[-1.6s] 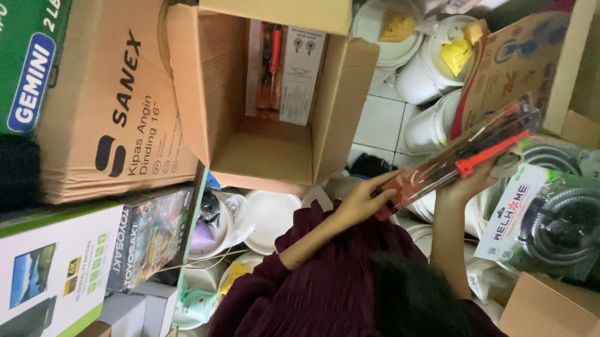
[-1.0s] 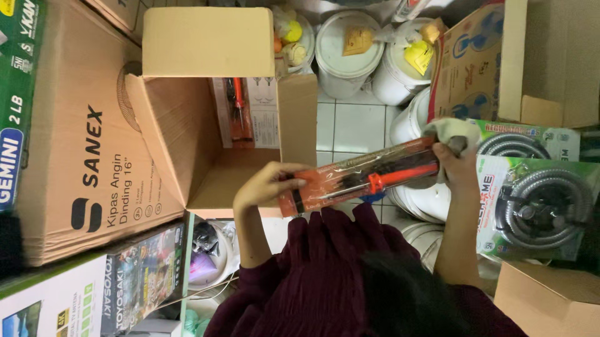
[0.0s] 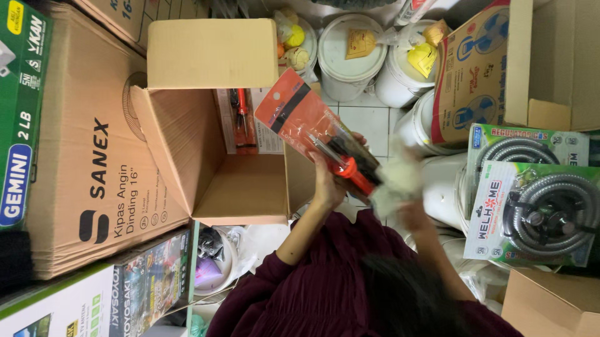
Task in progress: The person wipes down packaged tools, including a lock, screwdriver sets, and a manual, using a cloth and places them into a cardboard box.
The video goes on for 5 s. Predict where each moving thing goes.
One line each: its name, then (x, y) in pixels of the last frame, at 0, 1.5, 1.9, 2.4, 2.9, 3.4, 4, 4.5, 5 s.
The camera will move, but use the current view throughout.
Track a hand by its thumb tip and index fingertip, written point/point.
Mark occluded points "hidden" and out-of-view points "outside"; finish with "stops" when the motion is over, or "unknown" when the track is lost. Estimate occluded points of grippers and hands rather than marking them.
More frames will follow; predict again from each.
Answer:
packaged red-handled soldering iron: (323, 139) (371, 172) (376, 174) (382, 183) (360, 178) (325, 179) (263, 241) (283, 216) (269, 275)
pale wiping cloth: (397, 182) (392, 146) (422, 126) (399, 135) (422, 88) (364, 81) (247, 64) (263, 75) (270, 146)
open cardboard box with packaged tools: (234, 131) (234, 131) (234, 131) (234, 131) (234, 131) (234, 131) (222, 123) (222, 135) (201, 198)
left hand: (307, 151)/(353, 137) (357, 182)/(367, 177) (363, 178)/(383, 191) (368, 185)/(389, 196) (353, 198)/(362, 173) (320, 199)/(327, 176) (242, 221)/(257, 218) (261, 208)/(270, 207) (241, 269)/(249, 268)
right hand: (391, 196)/(396, 158) (366, 163)/(402, 125) (405, 126)/(415, 114) (391, 149)/(404, 119) (409, 92)/(429, 74) (347, 82)/(362, 67) (242, 74)/(234, 49) (254, 78)/(252, 67) (256, 148)/(258, 133)

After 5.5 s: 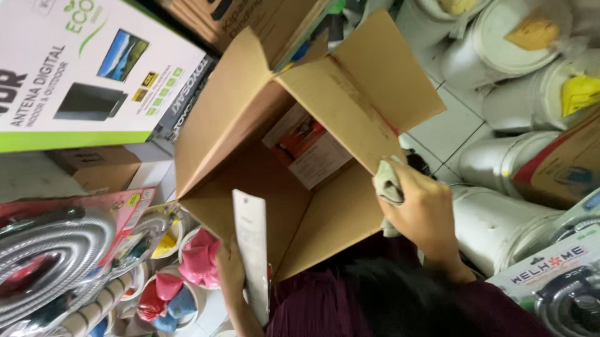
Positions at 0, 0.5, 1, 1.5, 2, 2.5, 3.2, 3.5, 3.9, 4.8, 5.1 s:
packaged red-handled soldering iron: (252, 256) (237, 287) (281, 226) (305, 160) (316, 124) (322, 135) (295, 206) (289, 220) (272, 252) (217, 298) (238, 261)
pale wiping cloth: (388, 185) (355, 229) (431, 166) (505, 76) (505, 69) (568, 71) (520, 158) (505, 210) (450, 206) (370, 241) (372, 219)
open cardboard box with packaged tools: (295, 164) (279, 210) (325, 144) (374, 84) (391, 79) (419, 51) (373, 118) (365, 154) (329, 176) (261, 219) (277, 203)
left hand: (234, 241)/(236, 243) (214, 275)/(218, 272) (257, 206)/(261, 208) (294, 134)/(292, 128) (311, 101)/(301, 89) (302, 107)/(290, 90) (259, 180)/(232, 154) (271, 198)/(268, 181) (253, 229)/(252, 218) (196, 283)/(198, 271) (217, 249)/(213, 236)
right hand: (379, 185)/(388, 164) (350, 235)/(354, 205) (419, 166)/(428, 149) (496, 79)/(505, 67) (497, 72)/(506, 61) (545, 68)/(557, 68) (502, 144)/(519, 137) (491, 194)/(508, 178) (441, 200)/(451, 187) (359, 234)/(367, 218) (364, 216)/(370, 201)

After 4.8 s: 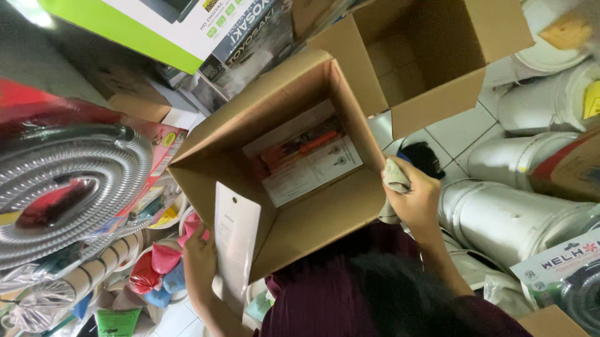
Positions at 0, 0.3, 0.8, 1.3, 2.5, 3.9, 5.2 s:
packaged red-handled soldering iron: (234, 245) (255, 215) (287, 183) (291, 182) (333, 175) (535, 245) (556, 123)
pale wiping cloth: (395, 180) (393, 171) (381, 147) (382, 148) (387, 172) outside (472, 246)
open cardboard box with packaged tools: (286, 164) (298, 156) (315, 134) (316, 125) (301, 138) stops
left hand: (216, 227)/(217, 219) (236, 201)/(232, 190) (269, 164)/(267, 163) (274, 168)/(274, 166) (323, 145)/(325, 138) (525, 243)/(520, 246) (544, 108)/(579, 119)
right hand: (384, 174)/(393, 156) (385, 168)/(392, 153) (380, 143)/(385, 133) (379, 147)/(384, 134) (392, 171)/(395, 160) outside (477, 256)/(491, 254)

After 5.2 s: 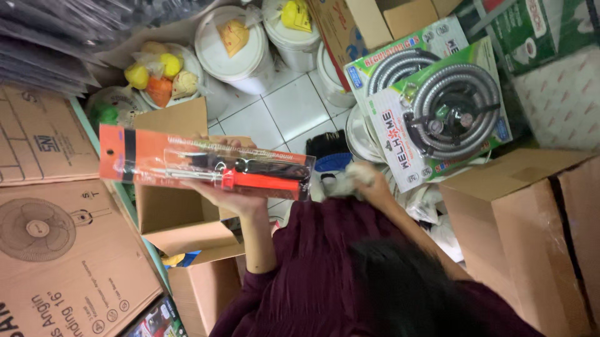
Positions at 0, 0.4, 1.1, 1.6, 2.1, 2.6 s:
packaged red-handled soldering iron: (208, 165) (252, 141) (282, 143) (287, 167) (287, 157) (318, 182)
pale wiping cloth: (345, 182) (323, 187) (346, 178) (361, 155) (325, 196) (318, 119)
left hand: (187, 183)/(210, 141) (245, 162)/(269, 131) (276, 166)/(282, 154) (274, 168)/(289, 137) (286, 162)/(289, 152) (306, 167)/(329, 160)
right hand: (355, 180)/(356, 166) (325, 204)/(321, 164) (333, 176)/(334, 169) (375, 157)/(355, 138) (329, 203)/(316, 188) (304, 118)/(313, 91)

